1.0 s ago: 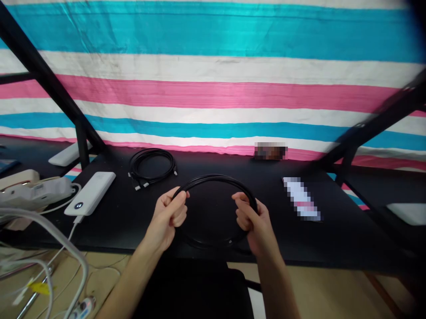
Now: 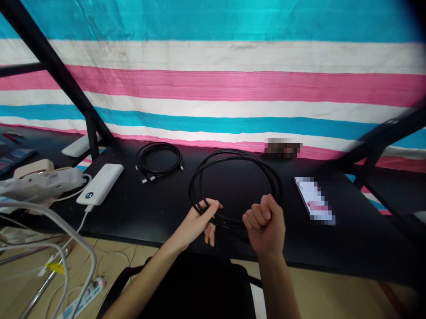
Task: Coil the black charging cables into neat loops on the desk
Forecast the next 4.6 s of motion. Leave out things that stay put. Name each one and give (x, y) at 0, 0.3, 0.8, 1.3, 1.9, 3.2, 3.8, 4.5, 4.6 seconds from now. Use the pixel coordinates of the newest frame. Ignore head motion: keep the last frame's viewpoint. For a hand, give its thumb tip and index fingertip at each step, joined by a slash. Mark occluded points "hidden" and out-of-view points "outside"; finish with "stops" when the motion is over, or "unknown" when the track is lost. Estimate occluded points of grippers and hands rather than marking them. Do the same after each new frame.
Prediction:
black cable: (234, 189) (237, 189) (235, 191) (237, 194) (228, 197) (230, 230) (227, 240) (209, 214) (208, 214)
left hand: (219, 201)/(223, 208) (209, 198)/(208, 190) (209, 201)/(199, 183) (211, 207)/(213, 202) (198, 205)/(183, 173) (212, 209)/(212, 201) (218, 225)/(215, 236) (166, 179)/(164, 210) (166, 179)/(165, 207)
right hand: (266, 194)/(269, 220) (265, 198)/(272, 226) (266, 202)/(269, 232) (270, 207)/(274, 233) (256, 219)/(263, 246) (249, 208)/(237, 200) (241, 222)/(234, 220) (252, 236)/(247, 248) (271, 245)/(242, 241)

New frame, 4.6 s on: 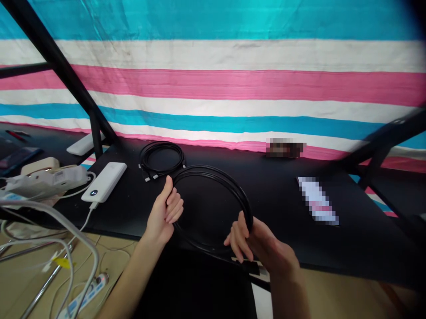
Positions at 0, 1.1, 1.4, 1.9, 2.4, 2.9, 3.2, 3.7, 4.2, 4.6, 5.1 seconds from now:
black cable: (211, 211) (221, 218) (222, 224) (223, 222) (222, 223) (225, 187) (222, 194) (228, 171) (226, 161) stops
left hand: (170, 176)/(168, 204) (188, 189)/(197, 203) (200, 192)/(202, 218) (205, 191)/(192, 213) (207, 199)/(198, 213) (221, 205)/(218, 205) (219, 203)/(217, 207) (192, 187)/(188, 181) (184, 189)/(184, 183) (172, 172)/(172, 166) (169, 161)/(167, 162)
right hand: (275, 241)/(245, 238) (255, 207)/(260, 230) unknown

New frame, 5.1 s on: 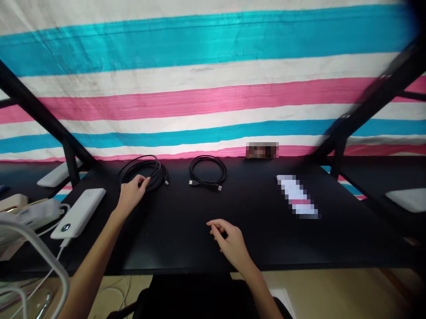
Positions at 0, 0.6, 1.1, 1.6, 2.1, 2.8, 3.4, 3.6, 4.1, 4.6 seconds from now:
black cable: (141, 172) (124, 164) (198, 229) (194, 222) (190, 222) (197, 221) (203, 230) (216, 227) (207, 228) (203, 222)
left hand: (149, 180)/(148, 181) (106, 173)/(118, 176) (159, 216)/(167, 220) (164, 215)/(169, 220) (149, 207)/(152, 223) (110, 203)/(120, 203) (163, 224)/(174, 222) (192, 231)/(207, 229) (217, 269)/(216, 225) (205, 221)/(207, 214)
right hand: (213, 226)/(207, 227) (214, 227)/(207, 227) (228, 220)/(212, 216) (230, 228)/(211, 219) (227, 220)/(220, 222) (299, 216)/(303, 219) (263, 204)/(254, 194) (231, 199)/(237, 176) (210, 202)/(208, 201) (214, 224)/(217, 195)

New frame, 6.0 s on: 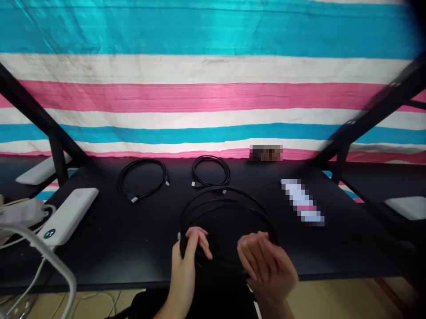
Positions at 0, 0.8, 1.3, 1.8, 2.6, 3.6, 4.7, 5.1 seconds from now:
black cable: (228, 226) (211, 226) (219, 231) (214, 233) (221, 236) (216, 226) (218, 224) (218, 223)
left hand: (197, 227)/(205, 247) (186, 222)/(185, 224) (196, 235)/(189, 234) (195, 240)/(188, 236) (188, 240)/(184, 221) (167, 259)/(156, 295) (150, 257)/(132, 281) (156, 254)/(137, 274)
right hand: (261, 238)/(273, 273) (225, 231)/(230, 264) (230, 227)/(229, 248) (220, 236)/(221, 254) (247, 233)/(239, 228) (239, 228)/(238, 226) (239, 226)/(237, 224) (238, 223)/(237, 222)

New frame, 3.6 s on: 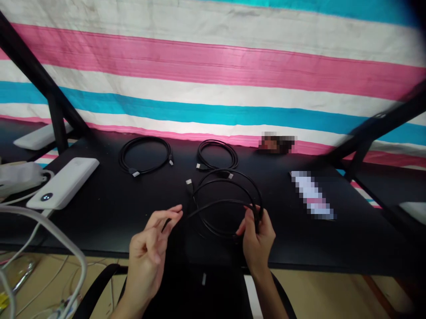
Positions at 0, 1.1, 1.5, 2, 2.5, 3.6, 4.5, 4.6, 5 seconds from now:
black cable: (223, 206) (223, 205) (223, 205) (224, 205) (216, 216) (211, 199) (201, 208) (200, 206) (210, 219)
left hand: (169, 231)/(156, 265) (151, 227)/(131, 248) (157, 225)/(136, 242) (160, 220)/(152, 232) (188, 212)/(167, 185) (180, 193)/(179, 216) (145, 183)/(157, 214) (149, 185)/(160, 216) (164, 199)/(170, 228)
right hand: (247, 210)/(245, 209) (247, 208)/(244, 207) (246, 205)/(244, 205) (249, 207)/(243, 205) (244, 218)/(238, 212) (238, 205)/(227, 202) (278, 214)/(240, 196) (246, 217)/(233, 197) (234, 206)/(222, 203)

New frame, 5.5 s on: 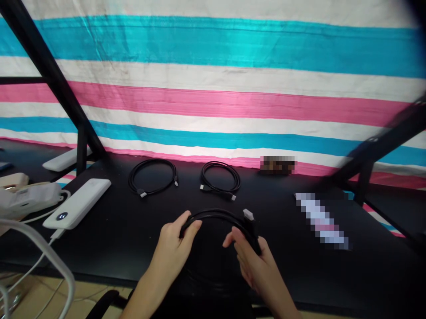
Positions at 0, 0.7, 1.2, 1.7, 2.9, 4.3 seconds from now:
black cable: (216, 248) (216, 242) (211, 180) (224, 169) (220, 176) (220, 176)
black cable: (153, 178) (153, 178) (153, 178) (153, 178) (171, 205) (226, 220)
left hand: (200, 223)/(198, 217) (197, 194)/(191, 219) (203, 185)/(197, 189) (212, 169)/(209, 172) (151, 204)/(147, 203) (116, 210)/(140, 216)
right hand: (232, 227)/(224, 243) (236, 213)/(239, 236) (227, 177)/(229, 189) (229, 177)/(230, 182) (201, 204)/(205, 209) (327, 239)/(323, 258)

